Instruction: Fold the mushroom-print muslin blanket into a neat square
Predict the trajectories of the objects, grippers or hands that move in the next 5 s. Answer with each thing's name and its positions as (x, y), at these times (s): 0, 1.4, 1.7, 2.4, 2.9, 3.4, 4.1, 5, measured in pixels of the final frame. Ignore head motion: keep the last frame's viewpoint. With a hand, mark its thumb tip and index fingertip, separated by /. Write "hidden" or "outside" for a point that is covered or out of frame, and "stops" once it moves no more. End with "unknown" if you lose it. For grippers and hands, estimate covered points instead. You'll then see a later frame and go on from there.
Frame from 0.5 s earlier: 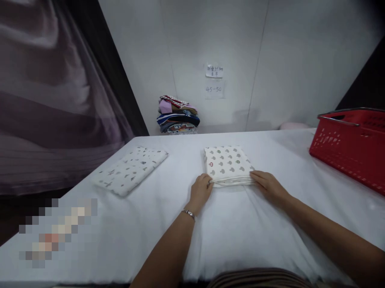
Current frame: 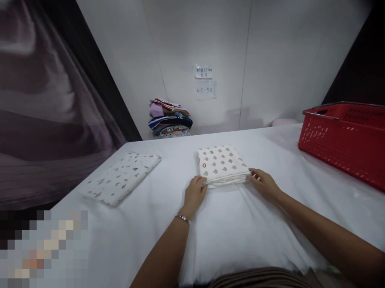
left hand: (205, 185)/(207, 180) (216, 179)/(217, 179) (216, 176)/(215, 180) (215, 183)/(218, 183) (215, 183)/(217, 181) (215, 182)/(217, 181) (214, 183)/(217, 183) (224, 182)/(222, 180)
right hand: (249, 176)/(247, 171) (240, 174)/(236, 176) (241, 171)/(237, 175) (249, 177)/(244, 174) (249, 176)/(247, 174) (251, 177)/(252, 178) (252, 176)/(247, 175) (240, 175)/(237, 177)

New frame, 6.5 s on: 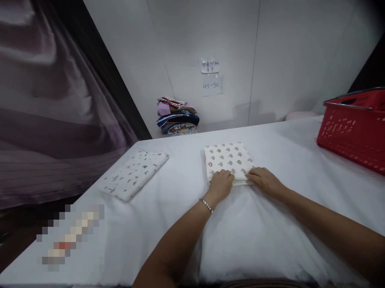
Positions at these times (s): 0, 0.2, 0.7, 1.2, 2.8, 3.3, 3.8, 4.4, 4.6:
mushroom-print muslin blanket: (229, 162) (229, 161) (228, 163) (229, 162) (220, 173) stops
left hand: (230, 180)/(232, 181) (229, 184)/(232, 184) (228, 178)/(228, 182) (227, 174)/(227, 174) (202, 166)/(200, 157) (217, 175)/(214, 165) (219, 192)/(217, 178) (222, 193)/(219, 179) (218, 193)/(216, 183)
right hand: (252, 178)/(244, 179) (252, 181)/(244, 179) (250, 181)/(244, 180) (232, 171)/(231, 163) (240, 185)/(244, 170) (251, 169)/(245, 160) (251, 167)/(244, 161) (251, 170)/(245, 164) (253, 171)/(247, 159)

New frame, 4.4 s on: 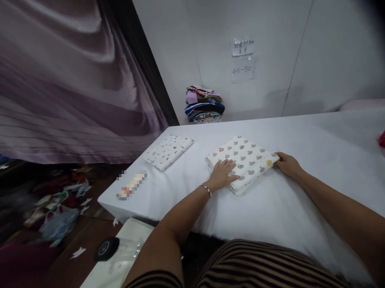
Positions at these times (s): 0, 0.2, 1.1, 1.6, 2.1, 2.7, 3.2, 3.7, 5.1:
mushroom-print muslin blanket: (242, 161) (242, 162) (239, 162) (240, 162) (239, 163) (241, 165) (249, 170) (247, 169) (242, 169)
left hand: (239, 177)/(237, 165) (235, 176)/(234, 168) (210, 165)/(208, 160) (208, 162)/(211, 160) (206, 155)/(207, 150) (215, 156)/(210, 152) (224, 151)/(220, 145) (236, 169)/(229, 158) (222, 164)/(218, 167)
right hand: (273, 162)/(267, 155) (275, 162)/(270, 151) (241, 194)/(230, 184) (240, 194)/(230, 184) (240, 193)/(230, 184) (250, 146)/(252, 144) (268, 165)/(272, 165) unknown

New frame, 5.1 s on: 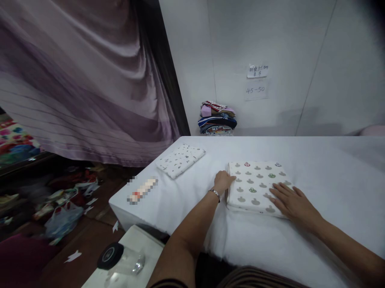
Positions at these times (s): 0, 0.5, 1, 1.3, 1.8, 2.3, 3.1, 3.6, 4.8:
right hand: (271, 200)/(269, 190) (271, 201)/(268, 190) (271, 201)/(268, 190) (272, 202)/(268, 190) (272, 201)/(268, 190) (276, 202)/(271, 192) (261, 190)/(258, 179) (259, 175)/(259, 165) (269, 188)/(268, 180)

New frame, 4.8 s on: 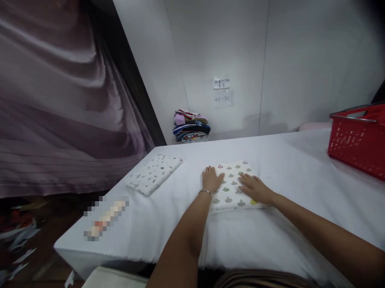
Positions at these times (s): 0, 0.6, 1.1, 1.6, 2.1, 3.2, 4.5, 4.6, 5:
mushroom-print muslin blanket: (233, 184) (235, 183) (237, 179) (237, 177) (235, 178) (248, 177) (245, 175) stops
left hand: (222, 172)/(214, 167) (215, 176)/(208, 173) (227, 179)/(217, 169) (236, 192)/(229, 181) (239, 193)/(231, 182) (220, 177)/(215, 176) (216, 180)/(219, 177) (214, 180)/(218, 178) (218, 180)/(222, 175)
right hand: (240, 186)/(239, 178) (253, 176)/(256, 166) (269, 180)/(267, 168) (270, 184)/(265, 172) (263, 185)/(259, 170) unknown

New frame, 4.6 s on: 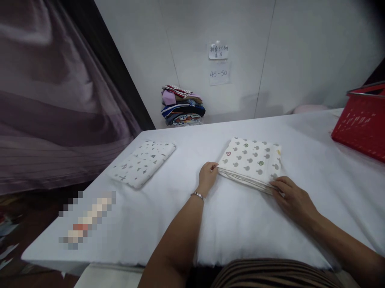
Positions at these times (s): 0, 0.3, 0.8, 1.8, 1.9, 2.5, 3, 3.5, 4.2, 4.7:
left hand: (215, 169)/(219, 166) (220, 169)/(225, 163) (223, 168)/(227, 167) (225, 171)/(227, 170) (225, 171)/(227, 170) (220, 170)/(224, 169) (221, 172)/(225, 169) (225, 172)/(229, 170) (226, 172)/(228, 172) (225, 172)/(227, 173)
right hand: (274, 189)/(269, 185) (268, 182)/(265, 181) unknown

